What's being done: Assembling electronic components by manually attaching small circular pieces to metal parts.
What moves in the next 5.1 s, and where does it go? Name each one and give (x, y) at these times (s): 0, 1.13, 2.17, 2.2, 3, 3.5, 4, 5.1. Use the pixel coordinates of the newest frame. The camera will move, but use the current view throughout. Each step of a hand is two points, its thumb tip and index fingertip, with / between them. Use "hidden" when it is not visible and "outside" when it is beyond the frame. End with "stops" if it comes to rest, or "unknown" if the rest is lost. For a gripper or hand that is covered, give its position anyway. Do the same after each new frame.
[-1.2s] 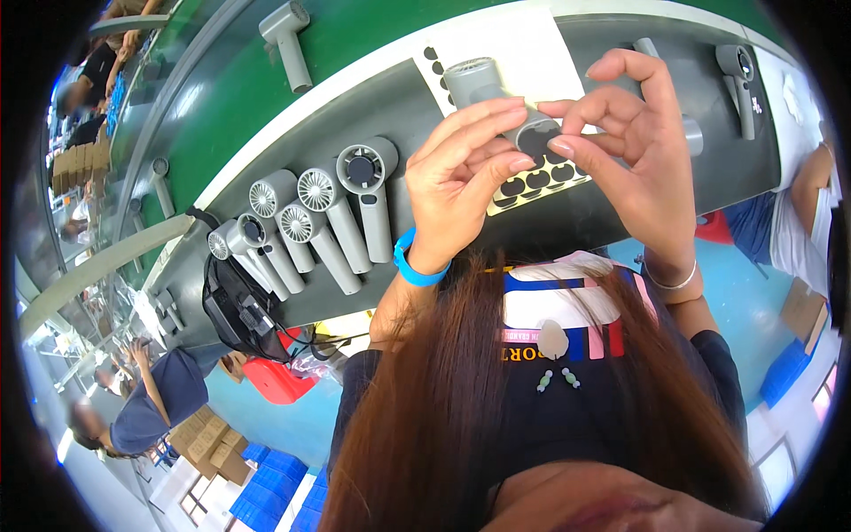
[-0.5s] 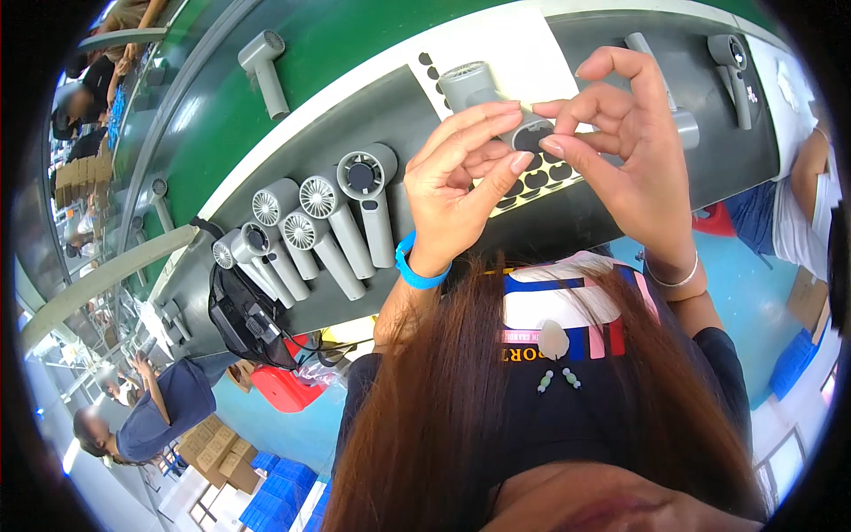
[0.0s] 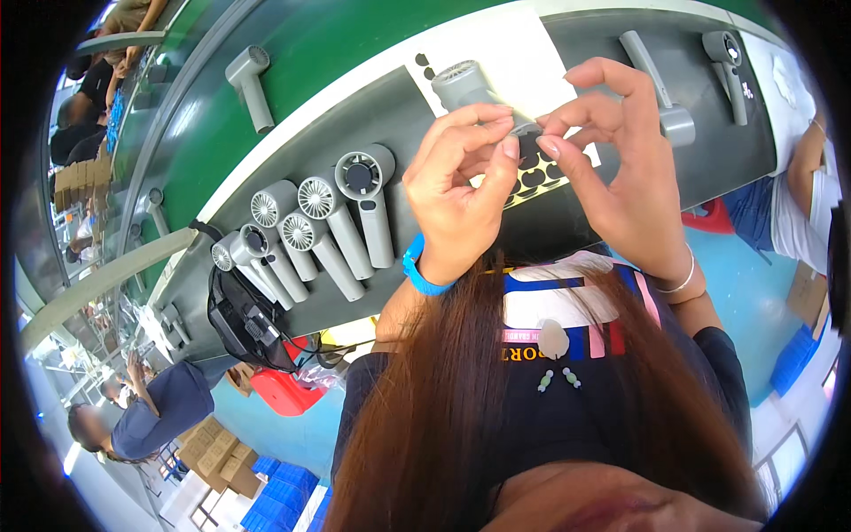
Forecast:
gray handheld fan: (479, 100) (470, 79) hidden hidden hidden hidden (322, 18) (322, 18)
gray handheld fan: hidden outside (479, 33) (483, 42) (503, 86) (503, 90) stops
black round sticker: (528, 144) (473, 106) hidden hidden hidden hidden hidden hidden
black round sticker: hidden hidden (538, 124) (537, 125) (564, 119) (546, 122) (546, 122) (553, 126)
left hand: (513, 145)/(505, 122) (498, 101)/(470, 76) (475, 19)/outside (488, 42)/(458, 6) (521, 131)/(514, 85) (534, 146)/(533, 94) (532, 145)/(534, 96) (542, 142)/(542, 100)
right hand: (552, 144)/(570, 76) (493, 103)/(459, 72) (529, 128)/(529, 115) (529, 128)/(528, 116) (585, 115)/(614, 53) (569, 123)/(587, 60) (568, 124)/(588, 63) (579, 125)/(601, 67)

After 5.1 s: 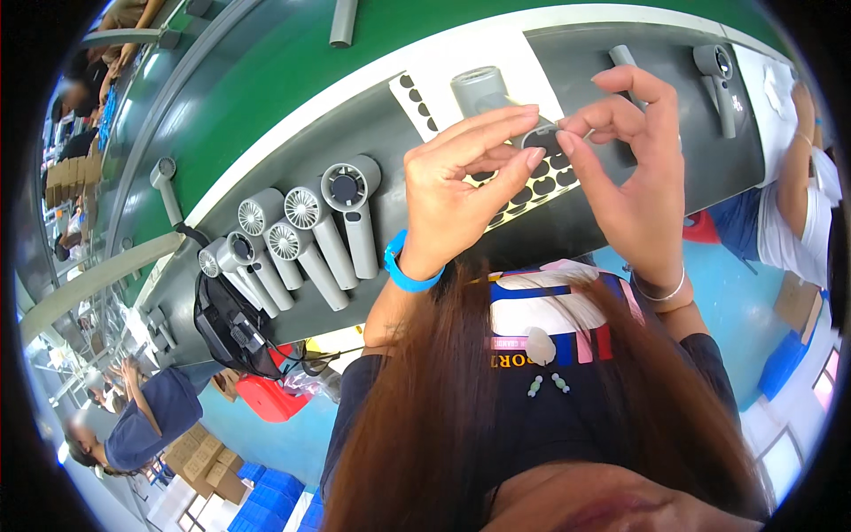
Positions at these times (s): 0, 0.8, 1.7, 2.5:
gray handheld fan: (497, 106) (479, 101) outside outside
gray handheld fan: hidden outside outside (425, 168)
black round sticker: (544, 142) (493, 134) hidden hidden
left hand: (532, 158)/(533, 116) (506, 131)/(510, 108) (448, 130)/(471, 117) (465, 187)/(453, 144)
right hand: (570, 142)/(596, 83) (501, 132)/(465, 95) outside (479, 186)/(469, 134)

